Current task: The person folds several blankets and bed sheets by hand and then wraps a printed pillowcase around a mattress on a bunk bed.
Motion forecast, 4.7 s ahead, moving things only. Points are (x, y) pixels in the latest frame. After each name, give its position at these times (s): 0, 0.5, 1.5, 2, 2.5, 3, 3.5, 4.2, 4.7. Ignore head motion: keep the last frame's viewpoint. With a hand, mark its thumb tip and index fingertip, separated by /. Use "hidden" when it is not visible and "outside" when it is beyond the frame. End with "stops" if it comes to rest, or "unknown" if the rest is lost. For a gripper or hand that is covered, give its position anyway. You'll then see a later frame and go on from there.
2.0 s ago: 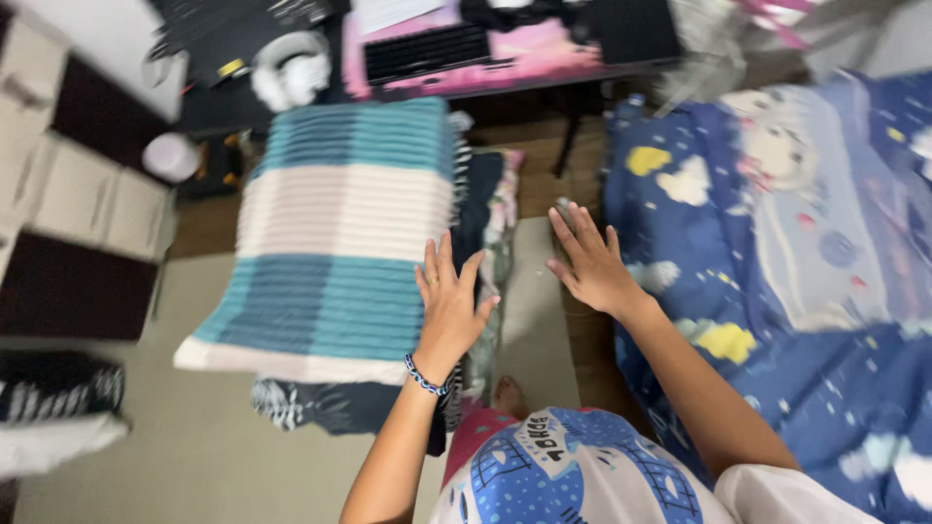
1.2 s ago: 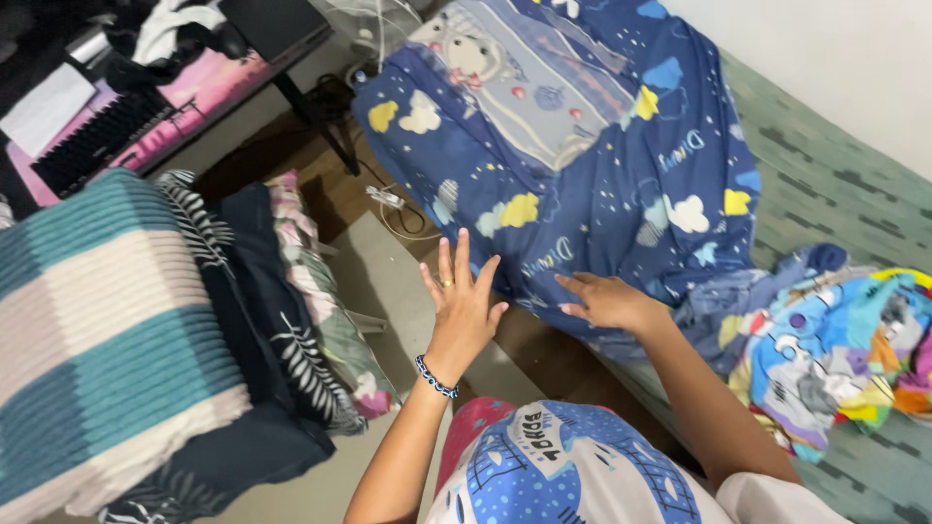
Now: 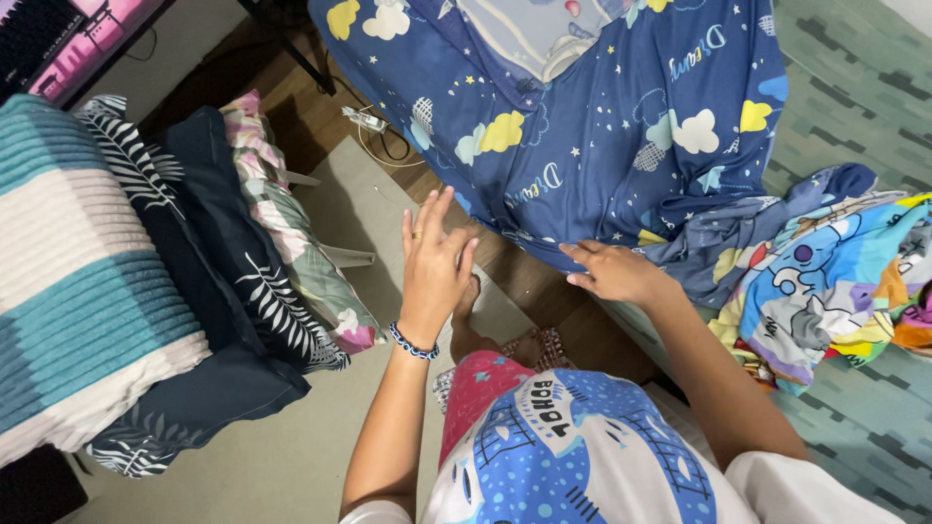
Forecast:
lavender bear-print blanket: (539, 26) (539, 26) (539, 26) (539, 26) (539, 26) outside outside (598, 136) (642, 265)
left hand: (474, 244)/(470, 240) (491, 244)/(491, 232) (485, 106)/(490, 101) (462, 102)/(466, 99) (463, 137)/(467, 135) (464, 125)/(468, 123) (466, 41)/(495, 58) (456, 108)/(471, 104) (519, 128)/(526, 102)
right hand: (573, 278)/(566, 246) (568, 272)/(558, 239) (513, 114)/(511, 85) (533, 104)/(530, 112) (542, 111)/(540, 123) (543, 72)/(538, 74) (543, 27)/(540, 16) (760, 196)/(752, 165) (928, 257)/(911, 226)

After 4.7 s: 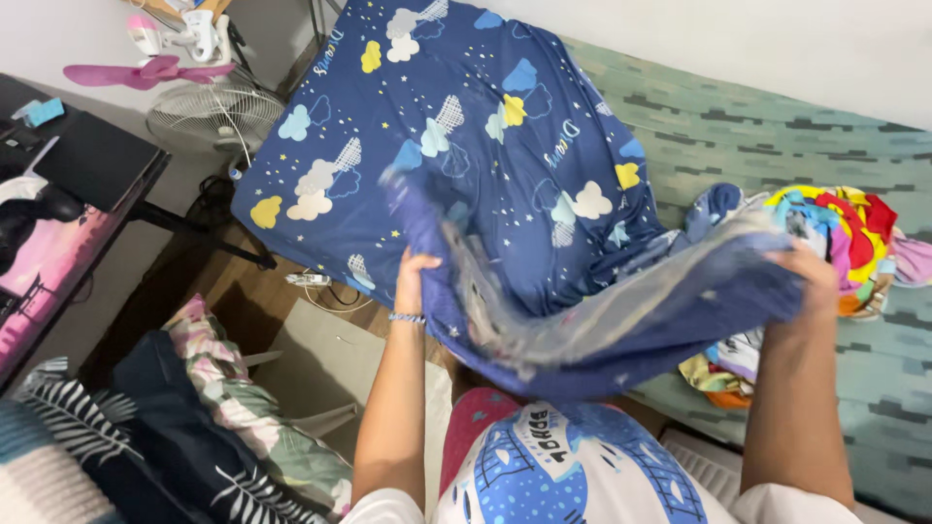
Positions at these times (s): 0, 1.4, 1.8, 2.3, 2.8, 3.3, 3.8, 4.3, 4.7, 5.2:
lavender bear-print blanket: (582, 335) (448, 451) (372, 497) outside outside (328, 455) (265, 391) (311, 457) (274, 417) (298, 411)
left hand: (433, 261)/(432, 238) (444, 489)/(477, 381) (391, 499)/(398, 421) (371, 503)/(316, 417) (347, 521)/(310, 432) outside/(322, 523) (308, 469)/(291, 455) (259, 417)/(271, 409) (190, 461)/(202, 433) (127, 489)/(144, 470)
right hand: (778, 256)/(755, 236) (483, 346)/(476, 297) (356, 422)/(342, 400) (306, 521)/(288, 442) (343, 478)/(323, 402) (368, 397)/(368, 360) (270, 428)/(267, 373) (404, 396)/(428, 379) (349, 427)/(330, 440) (381, 317)/(377, 305)

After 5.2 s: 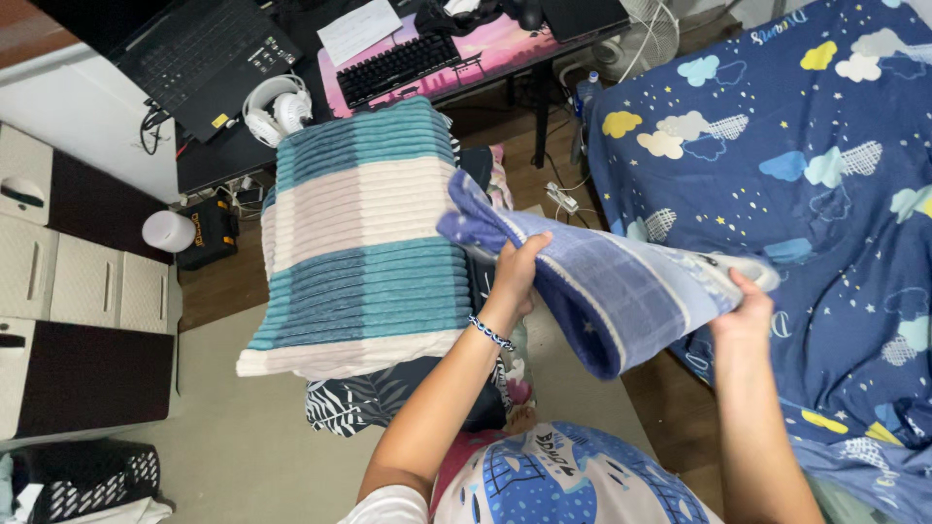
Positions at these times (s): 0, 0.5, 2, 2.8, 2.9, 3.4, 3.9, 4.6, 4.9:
lavender bear-print blanket: (612, 284) (499, 156) (369, 226) stops
navy cloud-print bed sheet: (794, 211) (794, 211) (794, 211) (794, 211) (794, 211) (794, 211) (794, 211) (831, 234) (822, 234)
left hand: (545, 235)/(550, 232) (384, 179)/(380, 149) (614, 340)/(603, 323) (926, 480)/(913, 446) (929, 485)/(917, 452) (853, 468)/(838, 436) (844, 435)/(838, 407) (803, 334)/(801, 321) (784, 323)/(784, 311)
right hand: (733, 272)/(721, 260) (673, 106)/(655, 70) (654, 303)/(670, 250) (907, 457)/(905, 420) (899, 468)/(898, 433) (832, 449)/(820, 422) (892, 443)/(867, 433) (840, 416)/(820, 418) (823, 396)/(809, 395)

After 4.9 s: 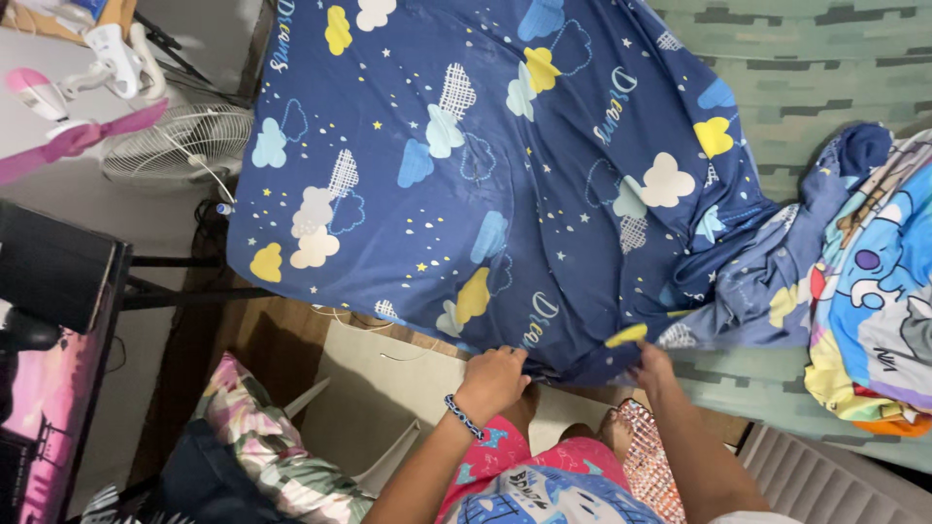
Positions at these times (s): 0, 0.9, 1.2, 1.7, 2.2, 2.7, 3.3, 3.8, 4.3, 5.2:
navy cloud-print bed sheet: (502, 189) (373, 189) (354, 193) (318, 215) (282, 198) (326, 193) (366, 193) (431, 155) (431, 170) (453, 174)
left hand: (527, 380)/(519, 361) (357, 314)/(373, 305) (323, 343)/(333, 330) (137, 429)/(157, 381) (356, 418)/(345, 431) (437, 362)/(421, 364) (430, 316)/(397, 250) (445, 265)/(434, 242) (544, 330)/(534, 326) (475, 265)/(463, 254)
right hand: (632, 326)/(625, 328) (521, 414)/(489, 405) (471, 364)/(497, 360) (456, 351)/(437, 328) (395, 360)/(326, 323) (467, 307)/(431, 296) (553, 350)/(552, 327) (611, 216)/(603, 216) (514, 203)/(494, 161) (542, 267)/(552, 267)

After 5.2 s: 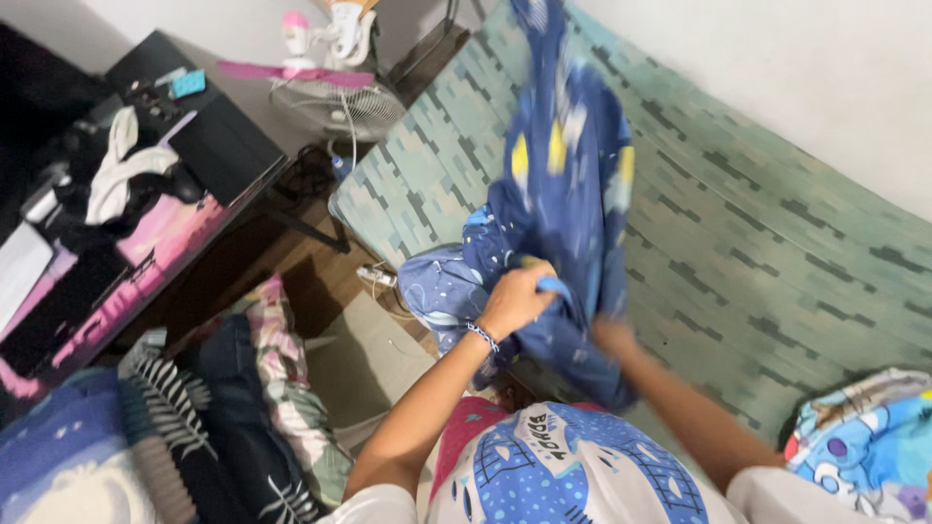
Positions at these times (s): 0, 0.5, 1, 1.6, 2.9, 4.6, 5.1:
navy cloud-print bed sheet: (546, 226) (561, 290) (611, 324) (583, 329) (654, 385) outside (551, 271)
left hand: (557, 296)/(551, 285) (605, 378)/(634, 334) (622, 319)/(599, 277) (540, 320)/(538, 262) (639, 390)/(649, 384) (558, 362)/(566, 355) (468, 362)/(473, 349)
right hand: (578, 327)/(585, 331) (624, 357)/(611, 356) (600, 391)/(620, 340) (608, 331)/(620, 293) (665, 438)/(667, 416) outside (525, 332)/(513, 317)

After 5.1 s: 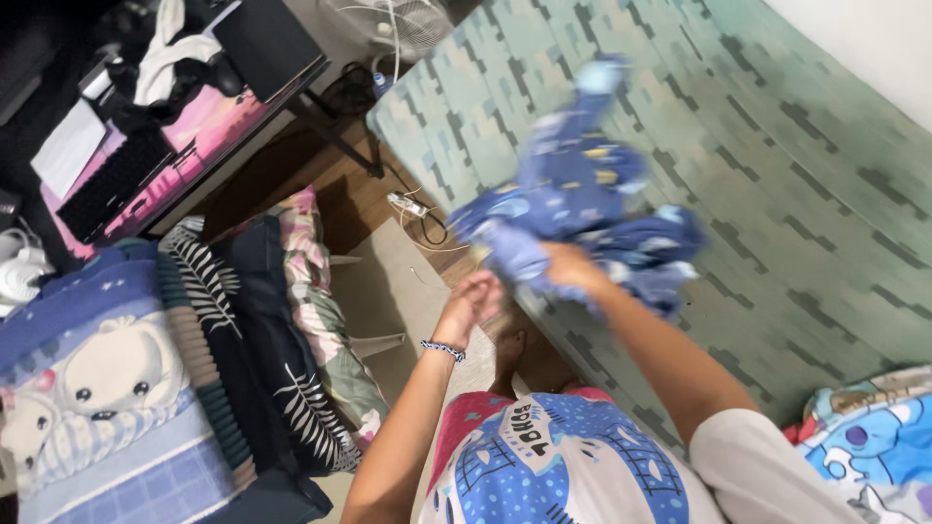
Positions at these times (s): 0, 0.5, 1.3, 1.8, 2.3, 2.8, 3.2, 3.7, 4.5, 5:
navy cloud-print bed sheet: (582, 211) (393, 277) outside outside (854, 208) (554, 160) (428, 178) (463, 198) (514, 196) (747, 220)
left hand: (482, 285)/(489, 275) (428, 257)/(413, 237) (560, 284)/(567, 246) (574, 286)/(585, 250) (485, 252)/(489, 218) (420, 238)/(418, 205) (434, 254)/(396, 176) (458, 215)/(441, 174) (498, 134)/(518, 129) (450, 181)/(460, 186)
right hand: (545, 270)/(536, 254) (490, 260)/(479, 235) outside outside (872, 113)/(916, 64) (486, 232)/(460, 218) (437, 238)/(408, 235) (467, 160)/(471, 74) (537, 269)/(562, 246) (706, 168)/(765, 143)

